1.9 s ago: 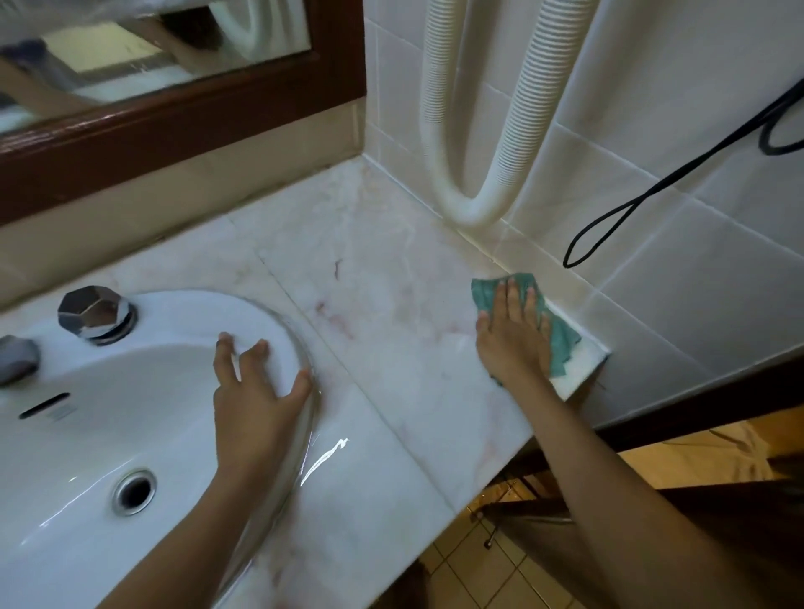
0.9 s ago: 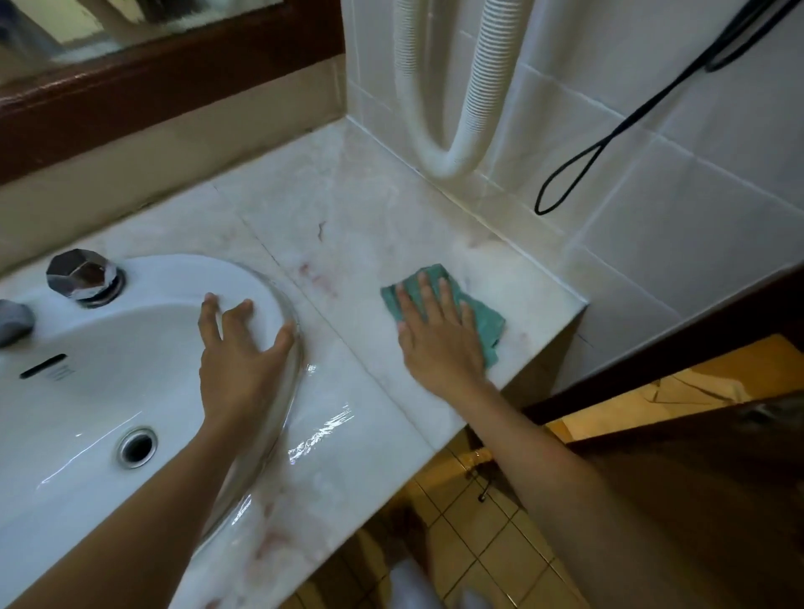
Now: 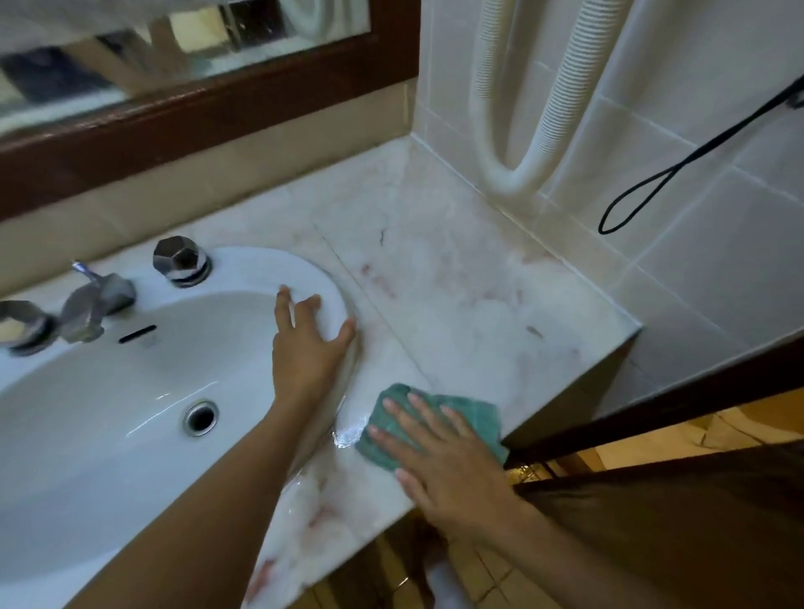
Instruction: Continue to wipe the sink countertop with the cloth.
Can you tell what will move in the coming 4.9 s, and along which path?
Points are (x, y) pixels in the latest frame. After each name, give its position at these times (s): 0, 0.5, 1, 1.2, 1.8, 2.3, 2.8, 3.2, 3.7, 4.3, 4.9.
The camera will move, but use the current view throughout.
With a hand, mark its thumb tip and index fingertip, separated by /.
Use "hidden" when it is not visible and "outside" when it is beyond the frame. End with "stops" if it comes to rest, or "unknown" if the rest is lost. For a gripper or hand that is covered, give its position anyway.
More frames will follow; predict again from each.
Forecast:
green cloth: (431, 429) (409, 410) (249, 607) outside outside outside outside outside outside outside outside
left hand: (352, 320)/(317, 299) (306, 389)/(310, 367) outside outside outside outside outside outside outside outside outside
right hand: (402, 471)/(379, 424) (359, 417)/(366, 370) outside/(184, 598) outside outside outside outside outside outside outside outside

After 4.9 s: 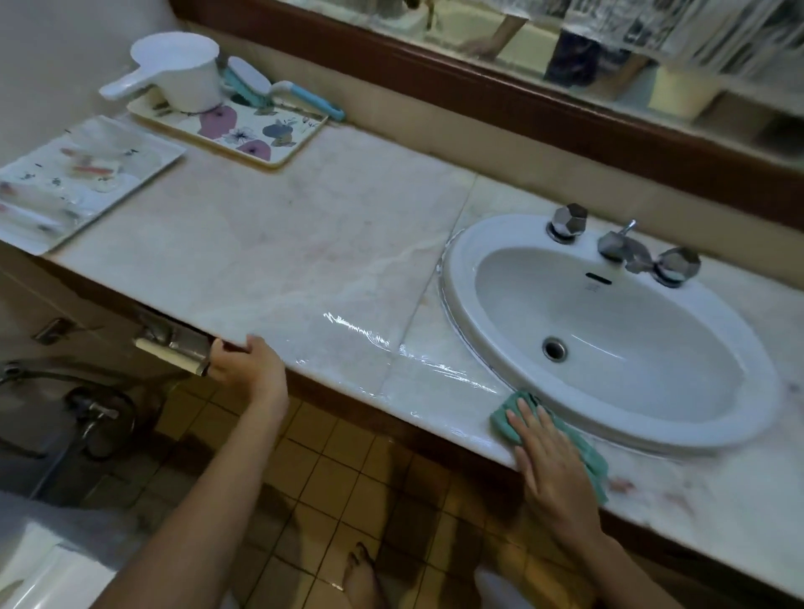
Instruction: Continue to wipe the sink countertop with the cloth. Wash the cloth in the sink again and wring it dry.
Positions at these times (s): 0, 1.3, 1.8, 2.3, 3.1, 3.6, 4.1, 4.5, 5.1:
green cloth: (549, 441) (770, 331) (748, 274) outside (771, 246) (753, 275) (704, 345) (667, 372) (658, 434)
left hand: (250, 337)/(219, 340) (700, 277)/(708, 269) (730, 317)/(747, 292) (734, 254)/(793, 220) (755, 268)/(734, 270) (744, 304)/(741, 289) (667, 347)/(674, 312) (687, 353)/(670, 375) (627, 393)/(631, 383)
right hand: (513, 444)/(507, 408) (750, 359)/(770, 334) (759, 316)/(761, 282) (769, 282)/(774, 280) (784, 250)/(782, 237) (754, 303)/(778, 274) (705, 374)/(723, 363) (667, 405)/(678, 377) (666, 435)/(636, 415)

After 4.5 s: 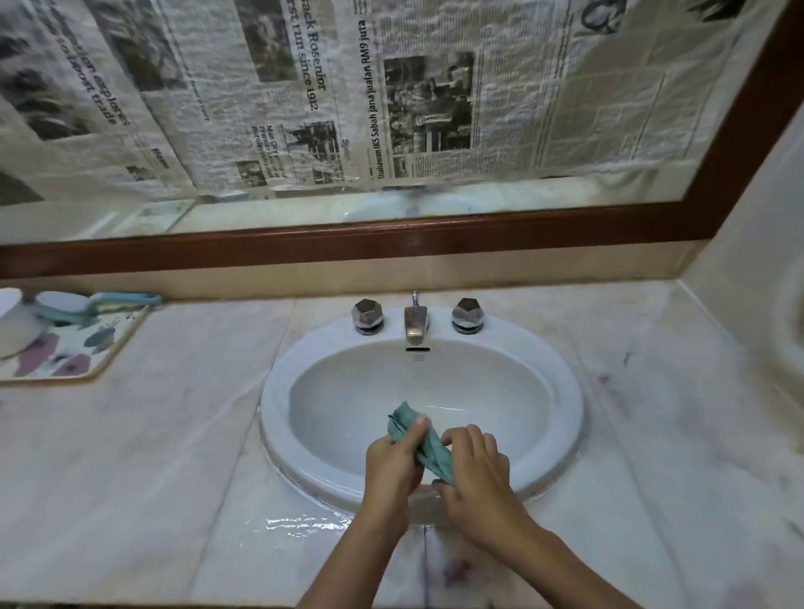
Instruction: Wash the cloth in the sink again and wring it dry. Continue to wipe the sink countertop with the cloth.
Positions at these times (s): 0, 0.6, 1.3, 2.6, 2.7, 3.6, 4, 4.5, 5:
green cloth: (423, 442) (434, 509) (289, 534) (156, 517) (199, 470) (183, 495) (229, 391) (117, 407) (145, 379)
left hand: (427, 420)/(431, 442) (399, 479)/(410, 463) (150, 573)/(154, 546) (24, 517)/(28, 495) (24, 518)/(29, 495) (28, 521)/(28, 501) (4, 502)/(1, 484) outside outside
right hand: (434, 475)/(435, 442) (423, 515)/(416, 497) outside/(260, 540) (126, 560)/(113, 521) (177, 497)/(169, 466) (148, 504)/(167, 461) (204, 398)/(209, 373) (87, 425)/(91, 398) (113, 392)/(118, 369)

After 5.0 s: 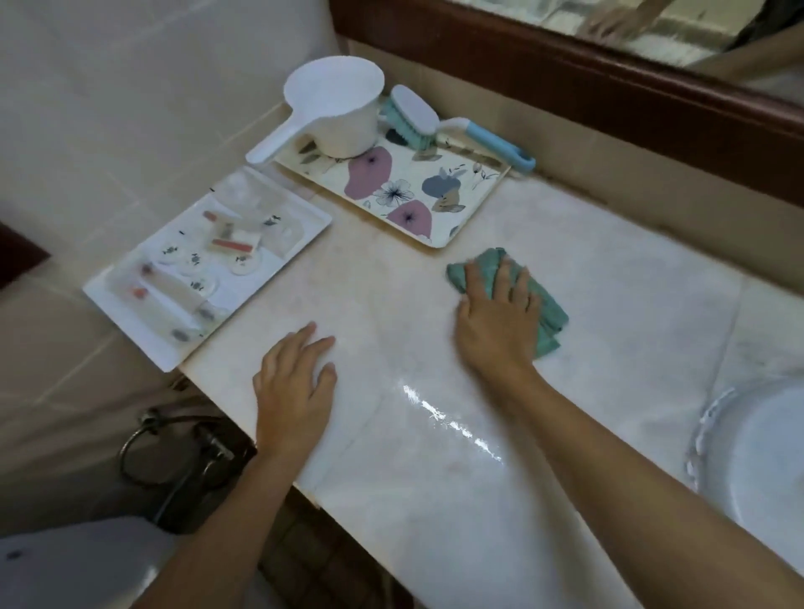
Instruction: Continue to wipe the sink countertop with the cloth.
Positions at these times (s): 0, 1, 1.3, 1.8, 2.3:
green cloth: (509, 299) (452, 518) (649, 586) outside outside
left hand: (327, 366)/(333, 339) (247, 406)/(248, 368) (362, 539)/(365, 501) outside outside
right hand: (467, 295)/(474, 260) (414, 556)/(388, 503) (597, 559)/(618, 501) outside outside

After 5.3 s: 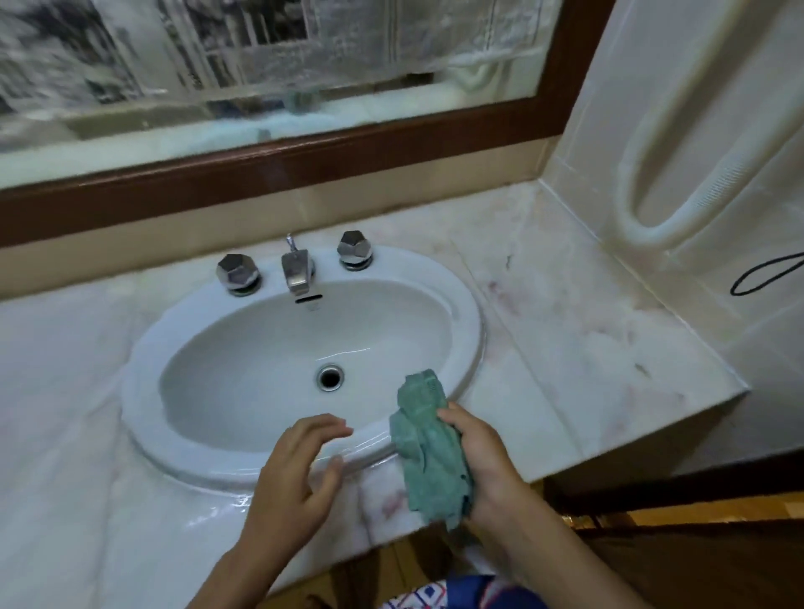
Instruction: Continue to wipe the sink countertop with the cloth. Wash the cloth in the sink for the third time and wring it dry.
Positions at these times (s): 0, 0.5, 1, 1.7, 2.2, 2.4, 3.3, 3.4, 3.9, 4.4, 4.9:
green cloth: (430, 451) (355, 456) (306, 342) (282, 312) (262, 318) (283, 317) (276, 310) (267, 281) (218, 204) (282, 297) (275, 295)
left hand: (338, 456)/(352, 432) (316, 424)/(342, 373) (255, 328)/(250, 319) (286, 339)/(271, 338) (255, 296)/(257, 270) (269, 319)/(246, 309) (255, 324)/(255, 307) (239, 292)/(231, 230) (193, 207)/(165, 181) (280, 333)/(265, 326) (294, 343)/(258, 328)
right hand: (430, 417)/(410, 413) (309, 447)/(297, 442) (293, 352)/(307, 351) (288, 320)/(271, 292) (252, 360)/(255, 342) (290, 356)/(304, 329) (274, 325)/(266, 299) (256, 314)/(260, 300) (199, 293)/(227, 255) (295, 299)/(284, 276) (290, 289)/(279, 267)

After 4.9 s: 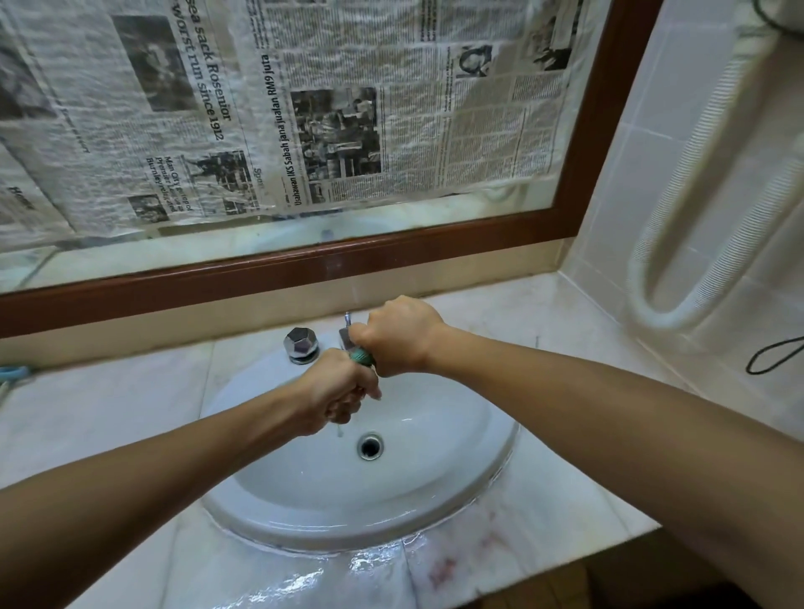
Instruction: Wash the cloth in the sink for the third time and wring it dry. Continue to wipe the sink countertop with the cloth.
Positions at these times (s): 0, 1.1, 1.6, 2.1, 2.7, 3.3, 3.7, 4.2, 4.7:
green cloth: (361, 357) (445, 430) (488, 487) (517, 491) (677, 423) (626, 462) (622, 347) (574, 434) (595, 355)
left hand: (372, 398)/(351, 381) (433, 406)/(441, 411) (466, 406)/(487, 433) (502, 454)/(506, 450) (486, 460)/(490, 442) (511, 425)/(498, 393) (526, 413)/(502, 387) (505, 408)/(508, 388) (504, 408)/(508, 386)
right hand: (371, 353)/(362, 335) (448, 452)/(453, 440) (485, 484)/(472, 478) (516, 471)/(500, 471) (649, 428)/(652, 384) (588, 461)/(575, 433) (592, 333)/(594, 323) (543, 436)/(531, 411) (565, 345)/(565, 331)

